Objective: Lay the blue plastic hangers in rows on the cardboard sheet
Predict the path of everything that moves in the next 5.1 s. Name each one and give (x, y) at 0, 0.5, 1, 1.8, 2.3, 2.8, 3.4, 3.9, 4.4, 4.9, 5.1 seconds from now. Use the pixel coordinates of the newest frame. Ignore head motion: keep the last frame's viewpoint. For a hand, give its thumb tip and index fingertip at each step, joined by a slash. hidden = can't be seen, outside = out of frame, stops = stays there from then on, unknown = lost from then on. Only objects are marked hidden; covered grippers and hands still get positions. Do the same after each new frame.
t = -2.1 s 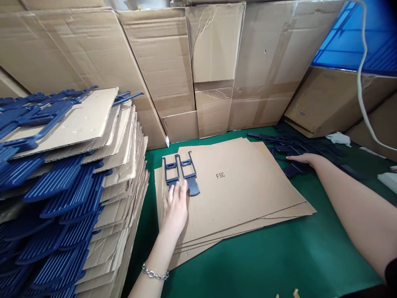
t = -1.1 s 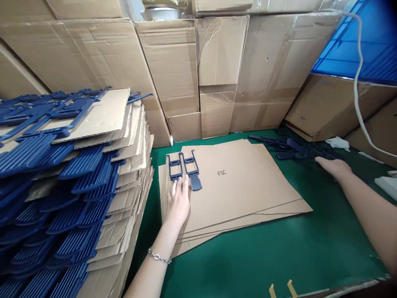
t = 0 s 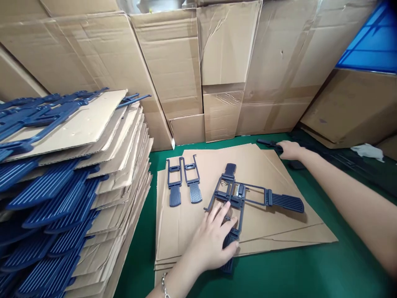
blue plastic hanger: (225, 187) (225, 187) (225, 187) (225, 187) (225, 187) (240, 180) (241, 174) (239, 154) (212, 170) (212, 173) (210, 173)
blue plastic hanger: hidden hidden hidden (259, 181) (251, 181) stops
blue plastic hanger: hidden hidden hidden (232, 204) (239, 212) hidden hidden (259, 203) stops
left hand: (236, 246)/(237, 220) (234, 243)/(236, 221) (233, 240)/(235, 219) (201, 221)/(201, 234) (257, 238)/(240, 202) (274, 247)/(253, 206) (273, 248)/(256, 208) (268, 245)/(251, 206) (270, 249)/(256, 210) (269, 250)/(262, 213) (266, 248)/(261, 220)

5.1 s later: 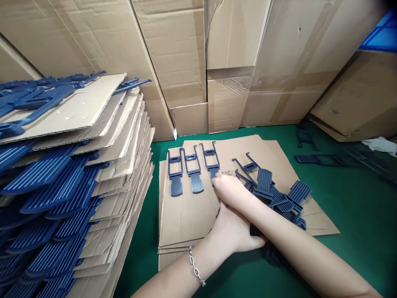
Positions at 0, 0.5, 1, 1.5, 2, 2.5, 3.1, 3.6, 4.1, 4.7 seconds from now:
blue plastic hanger: (252, 171) (252, 171) (252, 171) (254, 171) (270, 160) (266, 161) (252, 154) (244, 153) (234, 155) (224, 161)
left hand: (267, 238)/(262, 211) (267, 236)/(264, 212) (267, 237)/(262, 205) (271, 240)/(258, 203) stops
right hand: (225, 186)/(220, 188) (224, 192)/(217, 182) (216, 191)/(210, 177) (256, 170)/(261, 171) (269, 148)/(270, 151) (270, 174)/(268, 162) (249, 165)/(248, 162) (238, 168)/(244, 159) (228, 170)/(230, 163) (221, 181)/(223, 169)

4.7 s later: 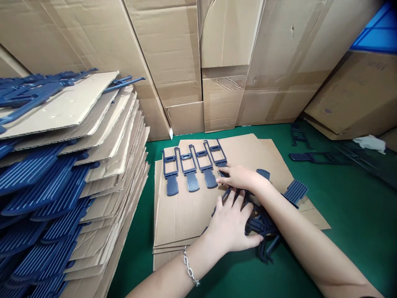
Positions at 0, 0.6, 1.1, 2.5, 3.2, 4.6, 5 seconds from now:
blue plastic hanger: hidden (259, 195) (260, 192) (278, 134) (256, 145) (254, 156) (254, 156)
left hand: (264, 240)/(252, 206) (266, 241)/(252, 205) (267, 248)/(256, 207) (258, 251)/(257, 210) (262, 260)/(260, 217) unknown
right hand: (216, 180)/(219, 169) (251, 170)/(255, 169) (256, 165)/(262, 168) (319, 119)/(310, 119) (264, 151)/(263, 149) (225, 183)/(220, 167) (229, 182)/(220, 168)

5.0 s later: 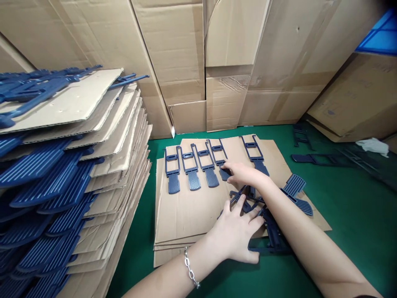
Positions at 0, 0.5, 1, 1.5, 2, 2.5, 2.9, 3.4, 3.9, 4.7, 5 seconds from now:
blue plastic hanger: (256, 156) (255, 156) (247, 156) (238, 156) stops
blue plastic hanger: (284, 199) hidden hidden hidden hidden (282, 200) (284, 201) (288, 193) (291, 192) (295, 174) (296, 169)
left hand: (264, 261)/(263, 218) (265, 261)/(264, 218) (265, 262)/(264, 218) (265, 262)/(264, 218) (265, 261)/(264, 218) (265, 262)/(263, 218) (267, 261)/(265, 218) (264, 257)/(266, 209) (268, 258)/(263, 213) (267, 254)/(261, 200) (267, 258)/(265, 210)
right hand: (230, 182)/(222, 168) (234, 166)/(229, 157) (250, 173)/(246, 163) (246, 172)/(236, 161) (239, 169)/(235, 157) (274, 168)/(281, 176) (292, 181)/(282, 172) (294, 168)/(290, 163) (291, 167)/(291, 165) unknown

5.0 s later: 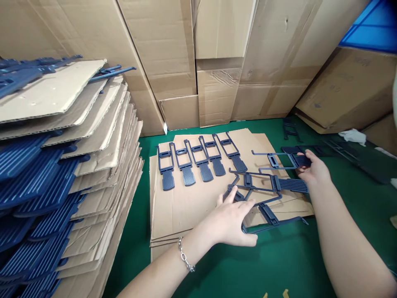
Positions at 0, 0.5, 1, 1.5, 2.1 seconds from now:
blue plastic hanger: (285, 161) (270, 149) (259, 150) (252, 150) (248, 149)
right hand: (303, 155)/(305, 152) (285, 156)/(286, 149) (266, 166)/(267, 154) (255, 168)/(257, 158) (253, 164)/(251, 158)

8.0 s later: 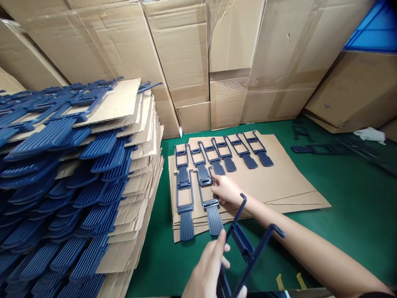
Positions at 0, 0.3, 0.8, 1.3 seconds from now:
blue plastic hanger: (239, 261) (214, 226) (247, 198) (261, 192)
left hand: (232, 276)/(224, 229) (212, 223)/(212, 211) (200, 207)/(200, 198) (194, 210)/(177, 199)
right hand: (215, 191)/(209, 184) (217, 181)/(215, 172) (243, 178)/(240, 189) (253, 172)/(250, 172)

